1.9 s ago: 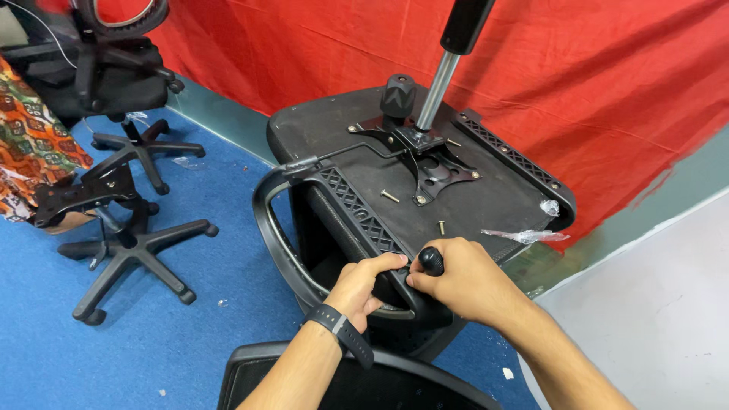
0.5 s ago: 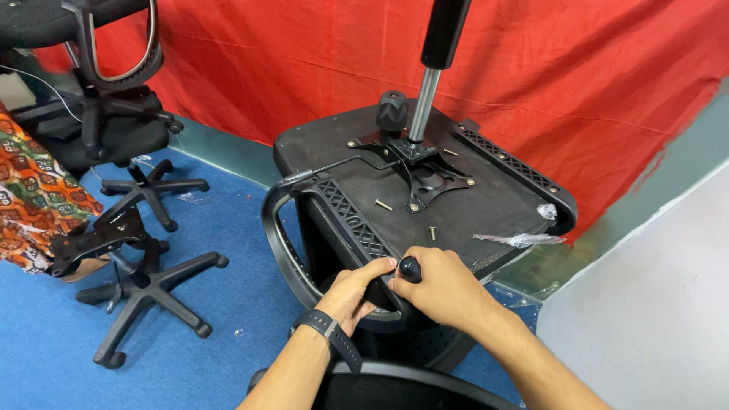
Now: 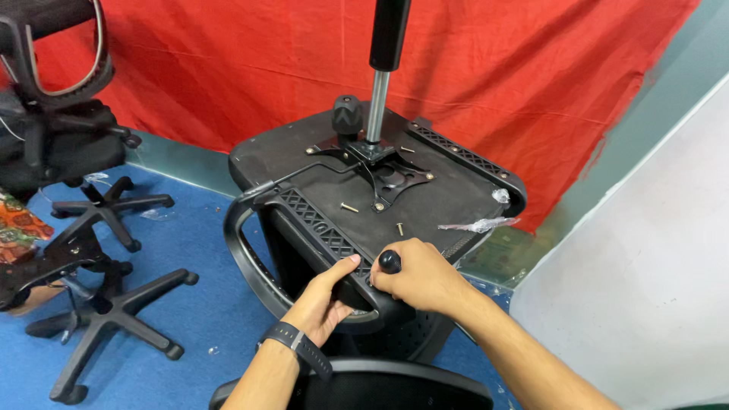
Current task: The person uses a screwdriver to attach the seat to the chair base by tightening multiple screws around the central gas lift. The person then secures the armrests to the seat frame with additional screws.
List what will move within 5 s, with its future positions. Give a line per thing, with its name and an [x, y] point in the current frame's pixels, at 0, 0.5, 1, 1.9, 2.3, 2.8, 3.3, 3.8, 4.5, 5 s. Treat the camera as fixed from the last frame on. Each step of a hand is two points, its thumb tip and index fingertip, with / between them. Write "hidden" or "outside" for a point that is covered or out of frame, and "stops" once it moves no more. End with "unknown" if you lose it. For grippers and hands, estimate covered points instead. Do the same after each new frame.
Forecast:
black-handled screwdriver: [391, 263] [399, 259] [396, 262] [411, 270] [412, 268] [416, 271] [416, 270] [415, 270] [417, 295] [410, 295]
silver screw: hidden [372, 274] [374, 275] [380, 274] [380, 271] [384, 260] [389, 254] [387, 256] [399, 274] [402, 273]
left hand: [354, 258]/[366, 268] [353, 260]/[360, 265] [353, 259]/[362, 264] [343, 256]/[363, 265] [346, 258]/[358, 260] [334, 251]/[355, 258] [350, 263]/[360, 262] [352, 267]/[360, 267] [350, 256]/[350, 257] [363, 258]/[360, 254]
right hand: [376, 281]/[378, 281] [383, 277]/[379, 272] [382, 277]/[382, 271] [385, 273]/[386, 278] [384, 270]/[389, 274] [389, 259]/[390, 263] [391, 256]/[394, 255] [390, 259]/[394, 258] [396, 285]/[405, 274] [397, 279]/[408, 269]

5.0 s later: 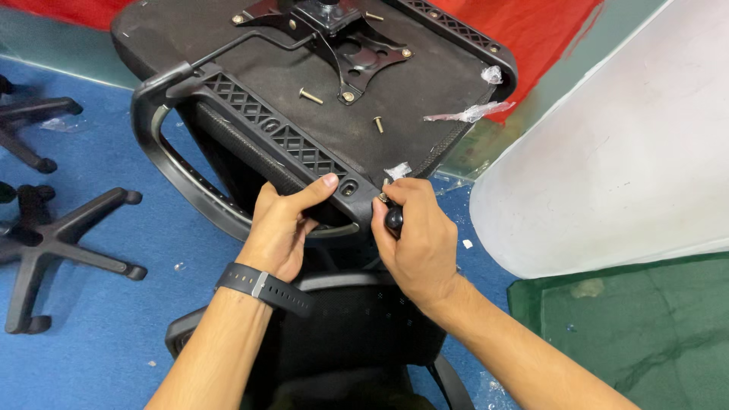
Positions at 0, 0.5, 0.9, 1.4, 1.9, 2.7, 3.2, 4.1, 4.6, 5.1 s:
black-handled screwdriver: [394, 220] [401, 205] [374, 180] [363, 178] [355, 176] [357, 179] [363, 174] [367, 169] [428, 117] [394, 85]
silver screw: [383, 194] [372, 186] [343, 190] [346, 187] hidden hidden hidden hidden [343, 192] [343, 192]
right hand: [376, 201]/[390, 189] [371, 196]/[378, 181] [349, 191]/[355, 184] [352, 194]/[352, 180] [339, 193]/[358, 177] [347, 194]/[349, 175] [344, 188]/[380, 188] [346, 190]/[383, 183] [400, 128]/[381, 45] [369, 74]/outside

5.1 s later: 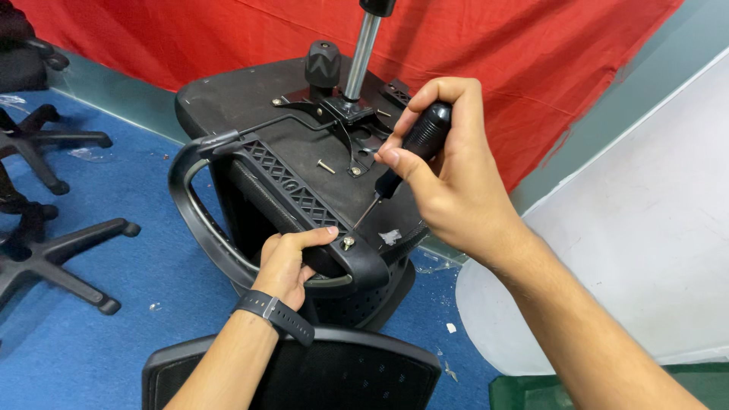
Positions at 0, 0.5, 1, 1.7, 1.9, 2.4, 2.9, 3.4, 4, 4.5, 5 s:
black-handled screwdriver: [404, 162] [394, 161] [390, 158] [358, 163] [365, 167] [367, 166] [364, 156] [367, 159] [374, 166] stops
right hand: [388, 153]/[415, 106] [382, 150]/[403, 102] [378, 150]/[396, 99] [336, 122]/[345, 75] [359, 119]/[405, 133] [372, 107]/[396, 124] [358, 98]/[350, 100] [356, 95]/[346, 92] [362, 140]/[394, 128] [375, 115]/[399, 132] [374, 104]/[394, 120]

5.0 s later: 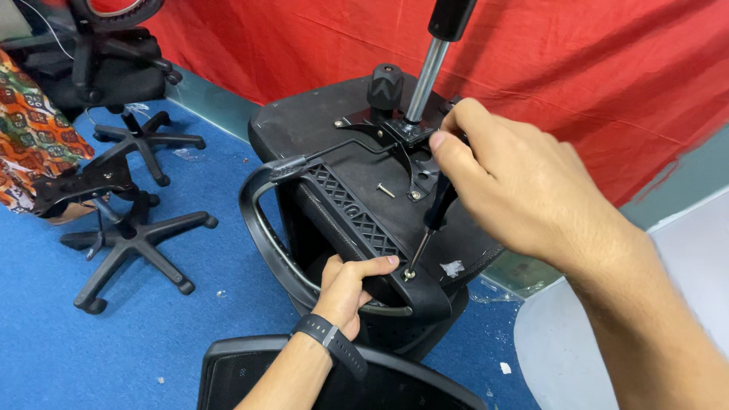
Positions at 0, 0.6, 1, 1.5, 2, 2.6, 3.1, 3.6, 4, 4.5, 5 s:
black-handled screwdriver: [440, 200] [437, 207] [443, 205] [438, 207] [452, 208] [436, 219] [443, 223] [434, 244] [444, 225] [429, 232] [423, 242]
silver screw: [409, 273] [409, 274] [409, 273] [411, 275] [404, 278] [388, 274] [386, 270] [389, 271] [391, 273] [390, 276] [388, 281]
left hand: [392, 261]/[393, 257] [392, 260]/[391, 255] [391, 260]/[391, 256] [391, 262]/[391, 257] [387, 263]/[387, 260] [370, 259]/[360, 255] [361, 255]/[356, 253] [364, 258]/[354, 256] [369, 260]/[363, 258] [373, 264]/[368, 255] [373, 268]/[367, 257]
right hand: [446, 139]/[466, 154] [431, 137]/[444, 138] [442, 131]/[442, 127] [425, 153]/[436, 146] [433, 167]/[461, 152] [436, 173]/[466, 190] [453, 179]/[464, 164] [442, 166]/[463, 157] [450, 164]/[450, 167] [417, 174]/[445, 174] [424, 187]/[452, 213]

